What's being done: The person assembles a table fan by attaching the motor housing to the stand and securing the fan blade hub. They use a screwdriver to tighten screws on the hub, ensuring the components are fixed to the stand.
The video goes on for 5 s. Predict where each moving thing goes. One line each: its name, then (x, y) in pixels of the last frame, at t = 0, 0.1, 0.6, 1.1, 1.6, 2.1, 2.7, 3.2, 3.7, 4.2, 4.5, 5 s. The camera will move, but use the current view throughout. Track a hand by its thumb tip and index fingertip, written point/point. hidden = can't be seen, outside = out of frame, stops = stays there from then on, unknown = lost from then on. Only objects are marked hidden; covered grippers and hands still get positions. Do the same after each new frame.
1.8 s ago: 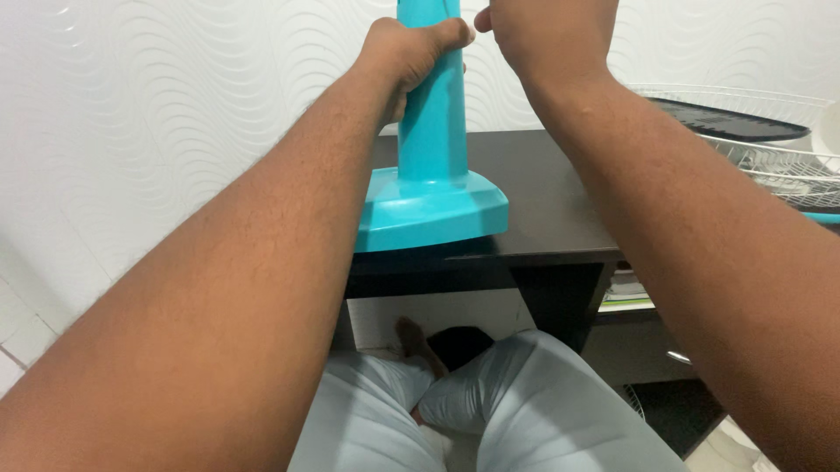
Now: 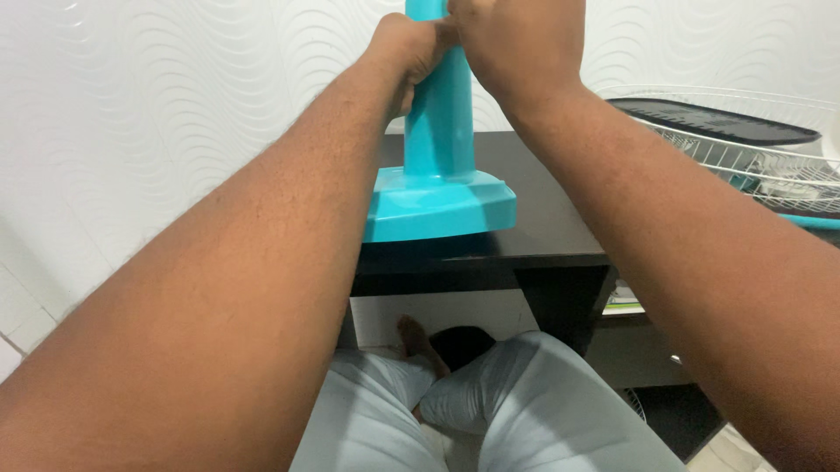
turquoise fan stand with motor: (440, 94) (438, 97) (438, 101) (436, 102) (432, 96) (434, 95) (437, 87) (438, 91) (438, 79) (430, 78) (434, 77) (424, 61)
yellow-handled screwdriver: hidden hidden outside (477, 3) hidden hidden (535, 190) (520, 180) (527, 178) (530, 196) stops
white wing knob bolt: hidden hidden hidden hidden hidden hidden (641, 193) (641, 193) (641, 193) (626, 157) (612, 123) (591, 70)
left hand: (471, 29)/(446, 51) (466, 20)/(445, 48) (469, 25)/(443, 55) (464, 26)/(446, 57) (462, 28)/(450, 43) (465, 30)/(444, 38) (468, 33)/(453, 48) (471, 47)/(451, 65) (475, 97)/(452, 112) (468, 94)/(447, 113) (468, 99)/(444, 120) (463, 94)/(435, 115)
right hand: outside/(471, 7) outside/(459, 2) outside outside/(454, 16) (490, 5)/(491, 16) outside (523, 197)/(524, 185) (522, 184)/(527, 185) (540, 176)/(534, 181) (635, 185)/(633, 183) (641, 187)/(638, 189) (597, 93)/(594, 84)

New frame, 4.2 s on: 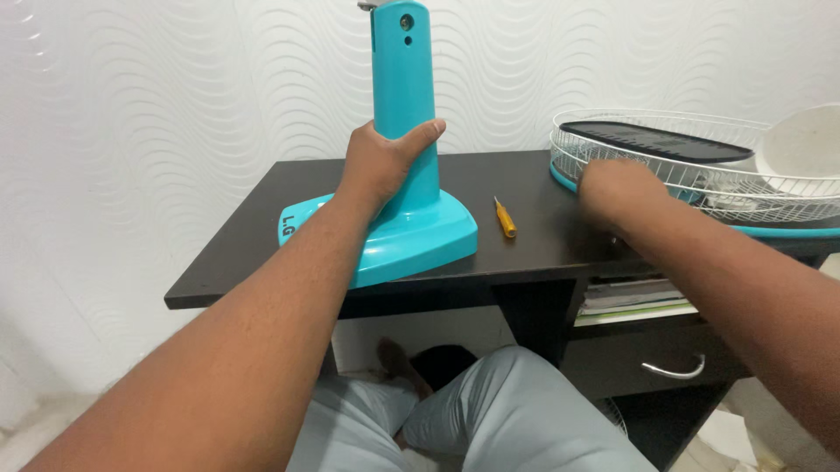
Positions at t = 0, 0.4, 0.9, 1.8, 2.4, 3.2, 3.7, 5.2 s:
turquoise fan stand with motor: (404, 111) (408, 110) (398, 96) (392, 96) (390, 110) (393, 105) stops
white wing knob bolt: (585, 179) (570, 150) (548, 107) (409, 10) (392, 8) outside (384, 13) (399, 16)
left hand: (440, 126)/(421, 142) (440, 131)/(419, 149) (435, 126)/(410, 144) (431, 128)/(415, 142) (432, 136)/(412, 153) (437, 128)/(409, 152) (436, 131)/(412, 155) (431, 136)/(402, 154)
right hand: (599, 201)/(597, 200) (605, 203)/(603, 204) (557, 122)/(554, 113) (426, 26)/(421, 27) (404, 8)/outside (407, 12)/outside (401, 18)/(411, 40) (434, 23)/(459, 2)

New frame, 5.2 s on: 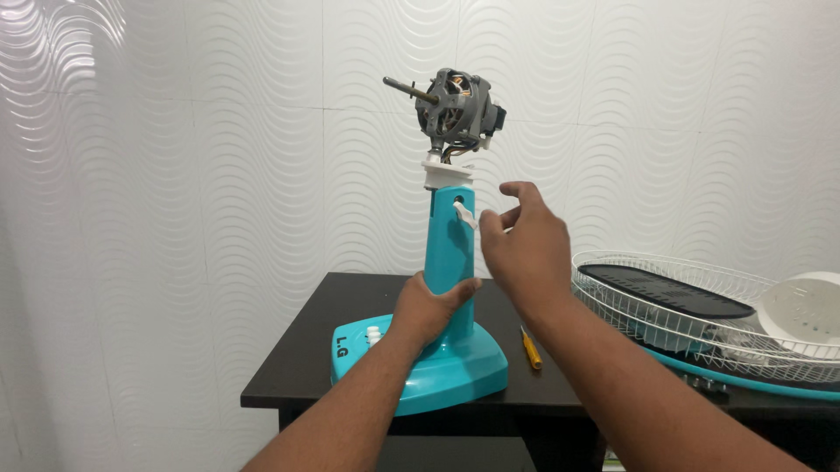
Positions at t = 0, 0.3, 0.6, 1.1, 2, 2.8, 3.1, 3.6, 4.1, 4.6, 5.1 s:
turquoise fan stand with motor: (450, 257) (444, 262) (450, 258) (446, 262) (442, 259) (443, 261) (451, 258) (447, 261) (457, 256) (462, 270) (459, 273)
white wing knob bolt: (465, 215) (465, 215) (465, 215) (461, 222) (462, 214) (466, 213) (466, 214) (460, 207) (481, 212) (489, 221) (487, 224)
left hand: (477, 287)/(451, 294) (474, 286)/(457, 291) (474, 285)/(450, 290) (481, 288)/(456, 298) (473, 286)/(455, 295) (479, 283)/(463, 290) (485, 284)/(457, 297) (485, 286)/(455, 296) (488, 289)/(458, 295) (502, 179)/(489, 209) (494, 182)/(479, 201)
right hand: (487, 222)/(504, 205) (458, 241)/(447, 235) (468, 290)/(471, 293) (469, 242)/(463, 226) (465, 223)/(452, 248) (457, 226)/(459, 239) (475, 226)/(474, 192) (453, 212)/(474, 223) (489, 197)/(489, 212) (494, 204)/(493, 229) (480, 236)/(494, 222)

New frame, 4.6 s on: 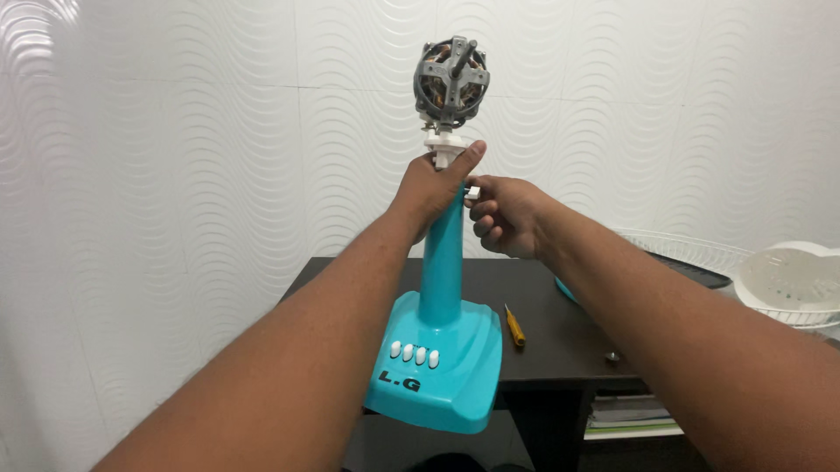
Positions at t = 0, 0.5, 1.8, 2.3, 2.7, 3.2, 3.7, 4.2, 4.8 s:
left hand: (485, 146)/(472, 180) (476, 150)/(462, 172) (474, 156)/(456, 167) (476, 155)/(456, 167) (473, 156)/(458, 169) (470, 157)/(451, 165) (470, 153)/(456, 165) (469, 154)/(454, 163) (469, 150)/(449, 162)
right hand: (477, 175)/(477, 200) (463, 207)/(477, 192) (467, 196)/(475, 189) (462, 202)/(483, 201) (467, 180)/(473, 214) (469, 177)/(474, 221) (471, 172)/(466, 209) (468, 173)/(479, 223) (465, 176)/(474, 204)

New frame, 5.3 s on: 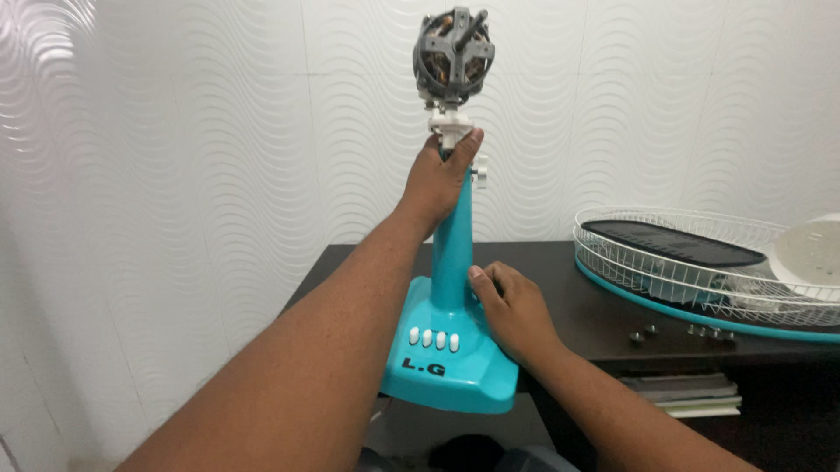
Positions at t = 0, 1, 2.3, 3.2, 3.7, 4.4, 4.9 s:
turquoise fan stand with motor: (454, 229) (449, 233) (455, 261) (373, 230) (303, 277) (309, 273) (310, 266)
white wing knob bolt: (480, 172) (480, 172) hidden (417, 194) (411, 279) stops
left hand: (480, 132)/(463, 145) (470, 128)/(463, 142) (489, 131)/(425, 136) (453, 161)/(433, 157) (452, 282)/(433, 264) (452, 284)/(436, 256) (448, 285)/(439, 267)
right hand: (474, 270)/(481, 295) (478, 303)/(484, 309) (460, 299)/(487, 270) (500, 319)/(527, 312) (512, 314)/(545, 279) (512, 312)/(538, 281) (668, 218)/(677, 204)

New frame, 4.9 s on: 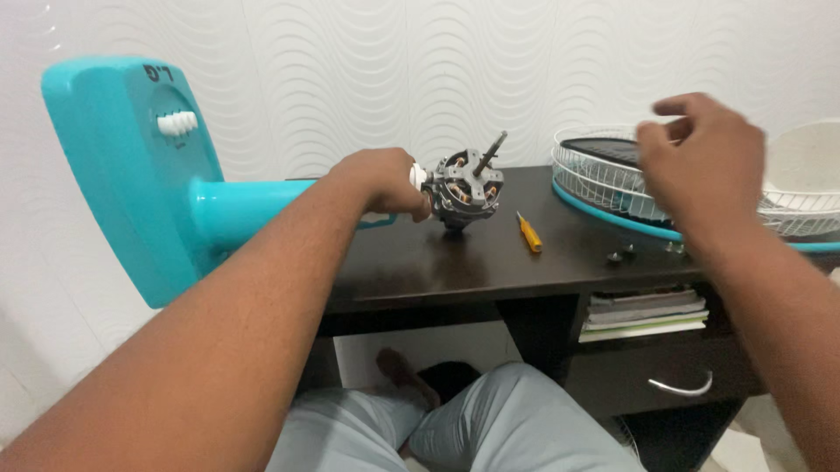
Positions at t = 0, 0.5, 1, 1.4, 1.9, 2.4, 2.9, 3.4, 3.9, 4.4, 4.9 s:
turquoise fan stand with motor: (259, 206) (257, 206) (256, 203) (255, 203) (257, 203) (199, 212) (228, 217) (225, 216) (232, 199) (262, 203) (261, 205)
white wing knob bolt: (375, 220) (373, 221) (376, 215) (372, 215) (374, 214) (331, 202) (353, 212) (352, 213) (365, 203) (390, 213) (389, 221)
black plastic cover plate: (606, 149) (606, 149) (642, 140) (642, 141) (627, 149) (670, 128) (646, 161) stops
white round perforated motor cover: hidden hidden (679, 160) (679, 160) (673, 169) (668, 153) (681, 144) (636, 54) (599, 146) (555, 115) (472, 121)
left hand: (417, 221)/(407, 203) (413, 224)/(403, 204) (416, 220)/(405, 202) (413, 221)/(403, 200) (415, 220)/(407, 200) (393, 209)/(388, 211) (410, 219)/(400, 211) (421, 223)/(396, 210) (447, 230)/(410, 214) (466, 235)/(439, 207) (463, 243)/(435, 196)
right hand: (653, 136)/(663, 121) (747, 136)/(730, 122) (723, 150)/(732, 131) (703, 152)/(724, 100) (671, 181)/(652, 179) (689, 171)/(680, 164) (675, 137)/(679, 119) (713, 37)/(682, 49) (653, 139)/(627, 124) (545, 134)/(591, 95) (504, 80)/(485, 102)

